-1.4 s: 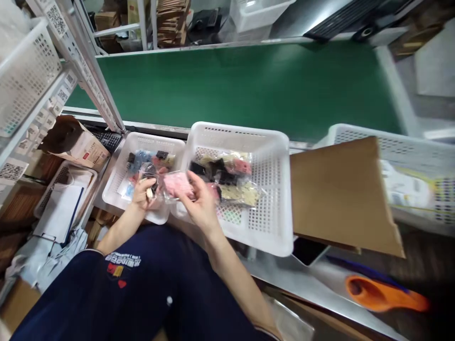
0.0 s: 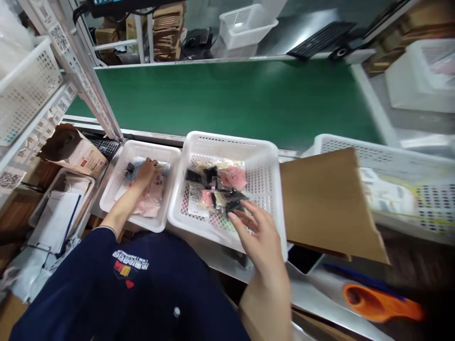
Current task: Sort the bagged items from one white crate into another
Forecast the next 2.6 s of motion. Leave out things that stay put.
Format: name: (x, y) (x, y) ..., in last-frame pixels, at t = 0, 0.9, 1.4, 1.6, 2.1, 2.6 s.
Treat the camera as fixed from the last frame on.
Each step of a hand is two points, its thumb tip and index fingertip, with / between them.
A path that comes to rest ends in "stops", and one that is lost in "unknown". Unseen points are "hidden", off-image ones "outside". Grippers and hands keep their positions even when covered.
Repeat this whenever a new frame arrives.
bag of pale pink pieces: (149, 203) (163, 203) (210, 191) (225, 180) stops
bag of pink pieces: hidden (158, 210) (167, 209) (166, 206) (215, 189) (223, 192)
left hand: (154, 168)/(155, 163) (166, 214)/(172, 195) (174, 218)/(183, 194) (174, 212)/(182, 189) (162, 202)/(175, 192) (150, 211)/(151, 190)
right hand: (229, 211)/(237, 201) (220, 188)/(243, 170) (230, 190)/(242, 176) (215, 194)/(252, 167) (223, 191)/(236, 180) (220, 202)/(254, 184)

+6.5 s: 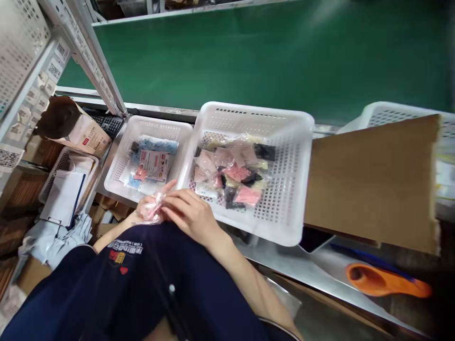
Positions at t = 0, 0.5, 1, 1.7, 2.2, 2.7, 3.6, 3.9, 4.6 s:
bag of coral pink pieces: (155, 205) (183, 205) (211, 168) stops
bag of pale pink pieces: hidden (152, 211) (164, 206) (236, 167) stops
bag of blue pieces: hidden hidden hidden hidden hidden hidden (176, 191) (251, 190) (247, 175)
bag of coral pink pieces: hidden hidden hidden hidden hidden (146, 176) (165, 170) (145, 159) hidden
right hand: (163, 207)/(161, 199) (209, 204)/(206, 207) (172, 210)/(171, 206) (231, 192)/(256, 168) (184, 199)/(180, 187) (176, 200)/(171, 190) (174, 196)/(167, 184) (223, 188)/(229, 173) (152, 190)/(153, 188)

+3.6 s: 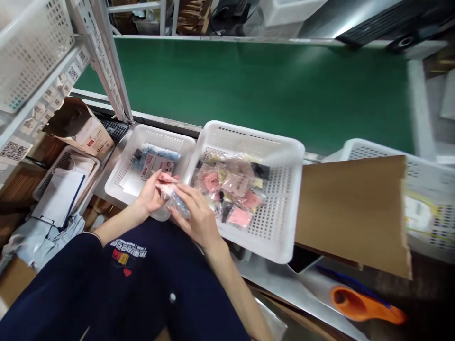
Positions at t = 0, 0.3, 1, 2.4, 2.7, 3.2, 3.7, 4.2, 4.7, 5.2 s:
pink printed leaflet: (156, 167) (156, 167) (157, 171) (113, 161) stops
bag of blue pieces: (176, 200) (248, 206) (246, 191) stops
bag of coral pink pieces: (166, 178) (148, 166) hidden (241, 162) stops
bag of blue pieces: hidden hidden hidden (159, 187) (236, 175) stops
bag of blue pieces: hidden hidden hidden (166, 155) (166, 155) (166, 162) (178, 173) (195, 190) stops
bag of blue pieces: hidden hidden hidden hidden hidden hidden (140, 185) (142, 187) (228, 210) (228, 210)
bag of blue pieces: hidden hidden hidden (150, 159) (150, 159) (150, 159) (150, 159) (150, 159) (150, 157) (222, 154)
left hand: (165, 170)/(170, 177) (144, 159)/(149, 164) (152, 166)/(147, 165) (112, 169)/(110, 165) (112, 171)/(111, 167) stops
right hand: (176, 204)/(171, 192) (224, 201)/(232, 188) (151, 197)/(152, 195) (155, 192)/(151, 190) (212, 178)/(215, 171) (151, 162)/(155, 161) unknown

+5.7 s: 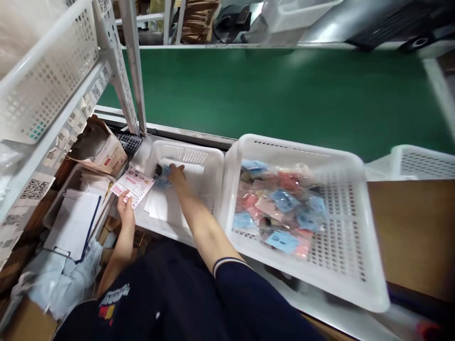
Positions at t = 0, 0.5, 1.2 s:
bag of blue pieces: (165, 175) (195, 184) (275, 207)

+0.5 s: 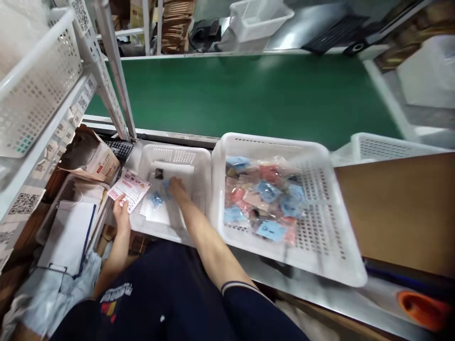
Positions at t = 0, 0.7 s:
bag of blue pieces: (187, 182) (260, 197)

